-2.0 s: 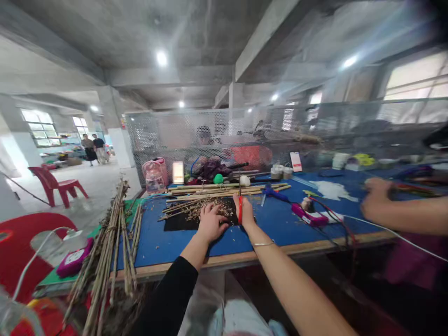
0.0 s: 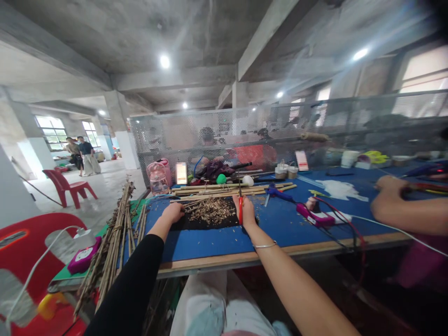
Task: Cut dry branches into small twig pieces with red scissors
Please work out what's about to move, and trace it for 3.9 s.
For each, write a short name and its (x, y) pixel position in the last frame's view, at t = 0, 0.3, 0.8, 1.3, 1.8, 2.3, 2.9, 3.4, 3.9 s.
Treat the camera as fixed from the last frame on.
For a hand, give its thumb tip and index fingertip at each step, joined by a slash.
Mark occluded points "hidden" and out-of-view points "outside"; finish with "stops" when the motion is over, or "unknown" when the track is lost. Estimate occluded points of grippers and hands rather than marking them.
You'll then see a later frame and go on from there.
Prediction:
red and yellow handled scissors: (241, 205) (239, 205) (233, 205) (217, 203) (236, 202) (241, 202) (238, 204) (232, 205) (238, 213)
thin dry twig: (192, 207) (188, 201) (204, 196) (208, 195) (223, 194) (228, 196) (222, 203) (216, 212) (216, 217)
thin dry twig: hidden hidden hidden hidden hidden (191, 213) (200, 199) (201, 207) (200, 208)
left hand: (182, 214)/(183, 214) (185, 207)/(183, 211) (211, 199)/(209, 201) (211, 195)/(209, 201) (198, 214)/(193, 212) (193, 217)/(190, 218) (198, 204)/(198, 201) (199, 200)/(199, 203) (199, 201)/(198, 205)
right hand: (234, 196)/(235, 201) (233, 197)/(236, 203) (227, 203)/(231, 204) (212, 203)/(215, 205) (228, 199)/(230, 201) (233, 202)/(235, 204) (230, 208)/(231, 206) (224, 212)/(227, 215) (237, 215)/(238, 211)

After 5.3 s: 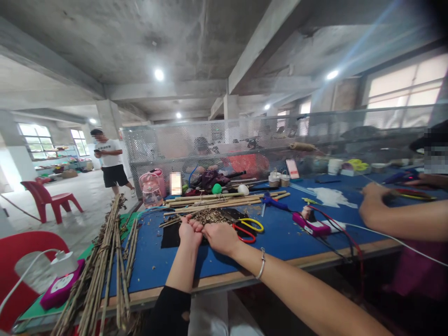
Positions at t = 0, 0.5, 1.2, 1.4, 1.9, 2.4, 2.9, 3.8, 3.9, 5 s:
red and yellow handled scissors: (242, 225) (242, 225) (242, 225) (242, 225) (242, 225) (242, 225) (242, 225) (242, 225) (237, 233) (246, 224)
thin dry twig: (201, 228) (205, 226) (214, 214) (222, 221) (232, 230) (228, 219) (225, 226) (208, 219) (201, 220) (204, 222)
thin dry twig: (188, 219) (196, 219) (197, 213) (192, 211) (183, 216) (186, 223) (180, 222) (179, 225) (179, 225) hidden
left hand: (184, 217)/(190, 217) (206, 216)/(207, 222) (203, 213)/(203, 212) (195, 213)/(195, 208) (182, 218)/(181, 213) (183, 228)/(182, 224) (176, 226)/(173, 223) (211, 220)/(210, 212) (203, 215)/(202, 210) (206, 223)/(207, 217)
right hand: (205, 231)/(208, 234) (207, 237)/(212, 234) (211, 215)/(214, 222) (217, 208)/(213, 214) (221, 213)/(221, 218) (222, 211)/(223, 214) (223, 216)/(223, 218) (216, 208)/(215, 211) (231, 220)/(232, 216) (242, 224)/(244, 223)

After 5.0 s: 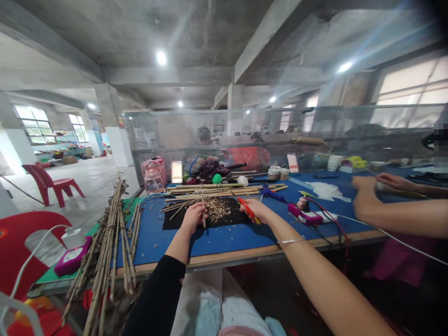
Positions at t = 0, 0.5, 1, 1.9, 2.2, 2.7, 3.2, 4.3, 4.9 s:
red and yellow handled scissors: (245, 207) (243, 220) (217, 212) (215, 214) (214, 214) (214, 210) (213, 211) (216, 213) (216, 213)
right hand: (239, 211)/(241, 210) (237, 222)/(235, 218) (212, 217)/(216, 205) (208, 215)/(211, 206) (208, 214)/(215, 205) (210, 212)/(212, 206) (207, 215)/(212, 200) stops

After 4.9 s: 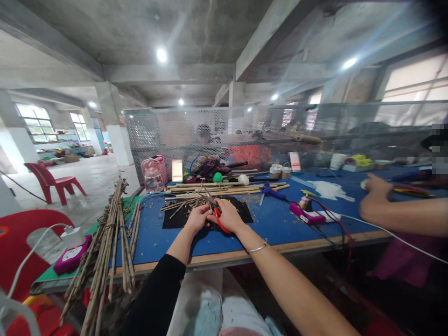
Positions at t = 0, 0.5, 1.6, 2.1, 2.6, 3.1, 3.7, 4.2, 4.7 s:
right hand: (209, 217)/(214, 201) (209, 215)/(212, 205) (212, 213)/(218, 201) (213, 212)/(220, 208) (213, 211)/(221, 208) (210, 215)/(218, 205) (212, 211)/(218, 211) (210, 214)/(219, 206) (211, 211)/(220, 211)

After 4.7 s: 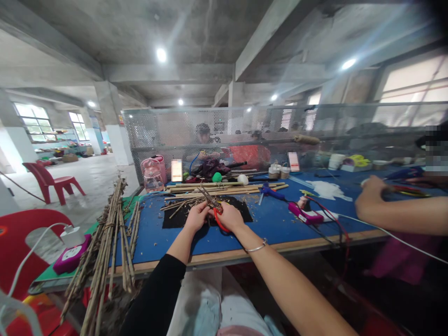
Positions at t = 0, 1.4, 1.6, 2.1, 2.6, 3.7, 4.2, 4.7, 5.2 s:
left hand: (211, 208)/(213, 202) (211, 206)/(213, 206) (212, 206)/(214, 206) (212, 207)/(214, 203) (212, 207)/(214, 204) (212, 206)/(211, 210) (212, 207)/(214, 204) (211, 208)/(211, 208) (210, 208)/(211, 210)

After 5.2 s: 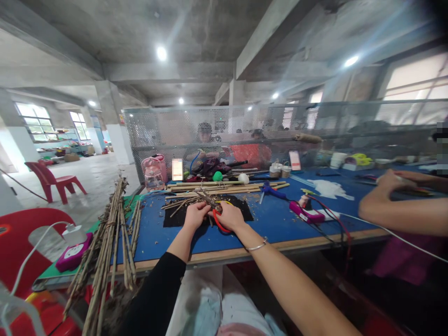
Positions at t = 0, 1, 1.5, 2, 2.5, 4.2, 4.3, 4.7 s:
red and yellow handled scissors: (214, 210) (223, 205) (231, 208) (241, 206) (239, 206) (227, 194) (225, 201) (217, 201)
short dry twig piece: hidden hidden hidden (222, 221) (208, 201) (221, 197) (217, 187) (203, 193)
left hand: (211, 207)/(212, 209) (192, 200)/(195, 201) (204, 204)/(205, 207) (227, 229)/(227, 225) (212, 209)/(212, 201) (221, 195)/(223, 195) (220, 188)/(221, 189) (205, 197)/(205, 194)
right hand: (209, 212)/(220, 210) (219, 204)/(225, 206) (227, 212)/(230, 212) (241, 210)/(244, 212) (238, 210)/(243, 211) (223, 200)/(222, 200) (222, 201)/(223, 201) (215, 204)/(221, 202)

